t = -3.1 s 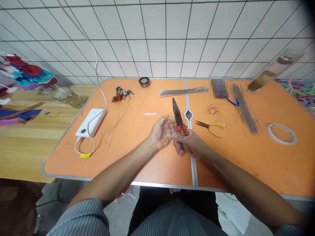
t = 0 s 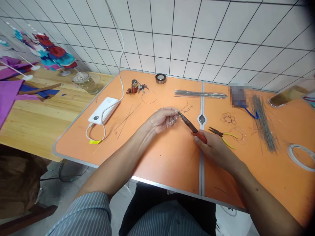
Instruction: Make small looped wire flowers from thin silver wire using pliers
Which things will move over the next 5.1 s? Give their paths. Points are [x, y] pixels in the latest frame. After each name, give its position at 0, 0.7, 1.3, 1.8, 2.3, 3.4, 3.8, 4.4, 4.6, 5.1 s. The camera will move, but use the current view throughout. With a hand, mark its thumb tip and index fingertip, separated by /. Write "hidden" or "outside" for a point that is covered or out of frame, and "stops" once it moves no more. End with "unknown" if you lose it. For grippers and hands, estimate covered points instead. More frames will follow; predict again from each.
red-handled long-nose pliers: [192, 128] [191, 133] [192, 133] [195, 134] [196, 136] [193, 141] stops
looped silver wire piece with long tail: [173, 117] [173, 117] [170, 113] [157, 102] [163, 107] [187, 141] [187, 139] [188, 142] stops
left hand: [180, 113]/[177, 113] [179, 114]/[175, 114] [177, 110]/[172, 111] [172, 102]/[168, 105] [172, 101]/[169, 105] [197, 126]/[189, 130] [197, 121]/[191, 126] [198, 124]/[191, 128] stops
right hand: [192, 136]/[194, 141] [189, 138]/[188, 143] [191, 138]/[190, 146] [201, 140]/[203, 146] [203, 139]/[200, 142] [200, 131]/[201, 135] [202, 130]/[201, 133] [197, 132]/[196, 135] stops

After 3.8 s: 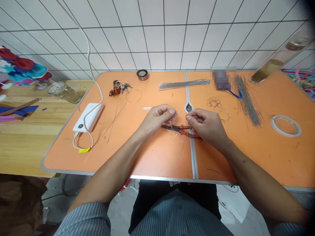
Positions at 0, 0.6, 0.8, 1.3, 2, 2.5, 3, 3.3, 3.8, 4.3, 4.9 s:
red-handled long-nose pliers: [180, 130] [180, 130] [180, 130] [180, 130] [180, 130] [180, 130] [180, 130] [180, 130] [180, 130] [199, 131] [217, 157]
looped silver wire piece with long tail: [174, 129] [174, 131] [174, 132] [175, 132] [175, 130] [175, 131] [169, 124] [168, 125] [161, 117] [158, 114] [158, 114]
left hand: [178, 109]/[176, 116] [180, 112]/[176, 118] [180, 112]/[176, 118] [180, 113]/[176, 118] [177, 108]/[179, 116] [181, 112]/[177, 118] [170, 105]/[168, 111] [169, 105]/[167, 110] [159, 96]/[158, 102] [154, 91]/[151, 98] [154, 94]/[152, 99]
right hand: [186, 117]/[187, 121] [182, 120]/[183, 123] [182, 120]/[183, 124] [184, 119]/[184, 123] [183, 118]/[185, 123] [183, 120]/[184, 124] [205, 108]/[202, 111] [209, 118]/[206, 120] [189, 135]/[185, 125] [207, 137]/[204, 129] [227, 167]/[223, 151]

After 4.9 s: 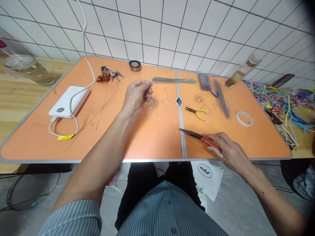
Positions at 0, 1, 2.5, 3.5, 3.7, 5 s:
red-handled long-nose pliers: [202, 138] [172, 137] stops
small yellow-handled pliers: [195, 111] [195, 111] [207, 103] [172, 105] [171, 106] [179, 108]
looped silver wire piece with long tail: [155, 102] [155, 105] [161, 111] [165, 114] [165, 114] [165, 111]
thin wire flower ring: [206, 110] [206, 110] [198, 123] [196, 124] [202, 119] [208, 110]
left hand: [152, 82]/[150, 87] [155, 87]/[153, 90] [163, 90]/[161, 95] [168, 92]/[165, 97] [167, 92]/[164, 96] [169, 90]/[166, 96]
right hand: [208, 146]/[206, 135] [177, 144]/[177, 133] [214, 92]/[209, 101] [193, 123]/[191, 121] [199, 122]/[196, 121] [176, 109]/[174, 112]

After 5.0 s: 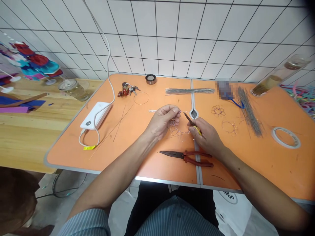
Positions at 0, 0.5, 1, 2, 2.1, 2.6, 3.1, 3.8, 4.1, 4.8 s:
small yellow-handled pliers: [193, 125] [196, 125] [195, 125] [198, 122] [197, 122] [196, 124] [203, 118] [195, 126] stops
looped silver wire piece with long tail: [177, 130] [179, 132] [179, 132] [182, 137] [181, 138] [182, 140] [181, 134] [180, 134] [180, 134] [179, 137]
left hand: [182, 108]/[179, 113] [185, 111]/[181, 115] [187, 111]/[181, 114] [193, 121]/[187, 125] [193, 121]/[186, 125] [195, 125]/[188, 128] [189, 115]/[181, 118] [186, 112]/[182, 116] [186, 112]/[181, 116] [188, 114]/[181, 117]
right hand: [189, 126]/[188, 127] [190, 128]/[190, 123] [189, 127]/[189, 125] [192, 125]/[189, 127] [191, 126]/[189, 127] [191, 127]/[192, 131] [197, 120]/[195, 123] [189, 126]/[190, 126] stops

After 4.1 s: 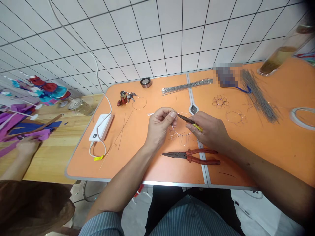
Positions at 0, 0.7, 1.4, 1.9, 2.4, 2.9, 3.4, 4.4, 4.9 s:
left hand: [178, 112]/[175, 115] [180, 113]/[175, 117] [180, 114]/[175, 118] [181, 115]/[175, 118] [182, 116]/[176, 119] [181, 118]/[177, 121] [180, 115]/[175, 119] stops
right hand: [188, 124]/[189, 124] [189, 124]/[191, 124] [190, 121]/[192, 124] [193, 119]/[194, 121] [193, 119]/[195, 122] [199, 118]/[198, 122] [194, 119]/[195, 121] stops

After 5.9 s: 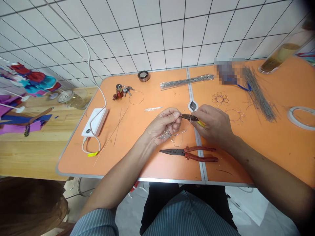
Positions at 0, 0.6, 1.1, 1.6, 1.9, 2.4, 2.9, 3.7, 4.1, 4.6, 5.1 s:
looped silver wire piece with long tail: [172, 132] [172, 135] [174, 135] [172, 135] [170, 135] [168, 133] [172, 138] [168, 136] [166, 136] [167, 137] [163, 129]
left hand: [182, 113]/[178, 116] [183, 112]/[179, 115] [184, 115]/[179, 118] [182, 114]/[179, 117] [183, 117]/[181, 119] [183, 117]/[181, 119] [183, 116]/[180, 118] [184, 120]/[180, 122] [185, 122]/[180, 123] [184, 123]/[180, 125] [181, 117]/[178, 118]
right hand: [192, 117]/[193, 119] [191, 118]/[191, 119] [192, 119]/[194, 121] [192, 117]/[193, 120] [193, 118]/[195, 121] [191, 118]/[193, 121] [191, 119]/[193, 123] [193, 119]/[194, 123] [194, 120]/[197, 124] [196, 119]/[196, 122] [197, 116]/[195, 118]

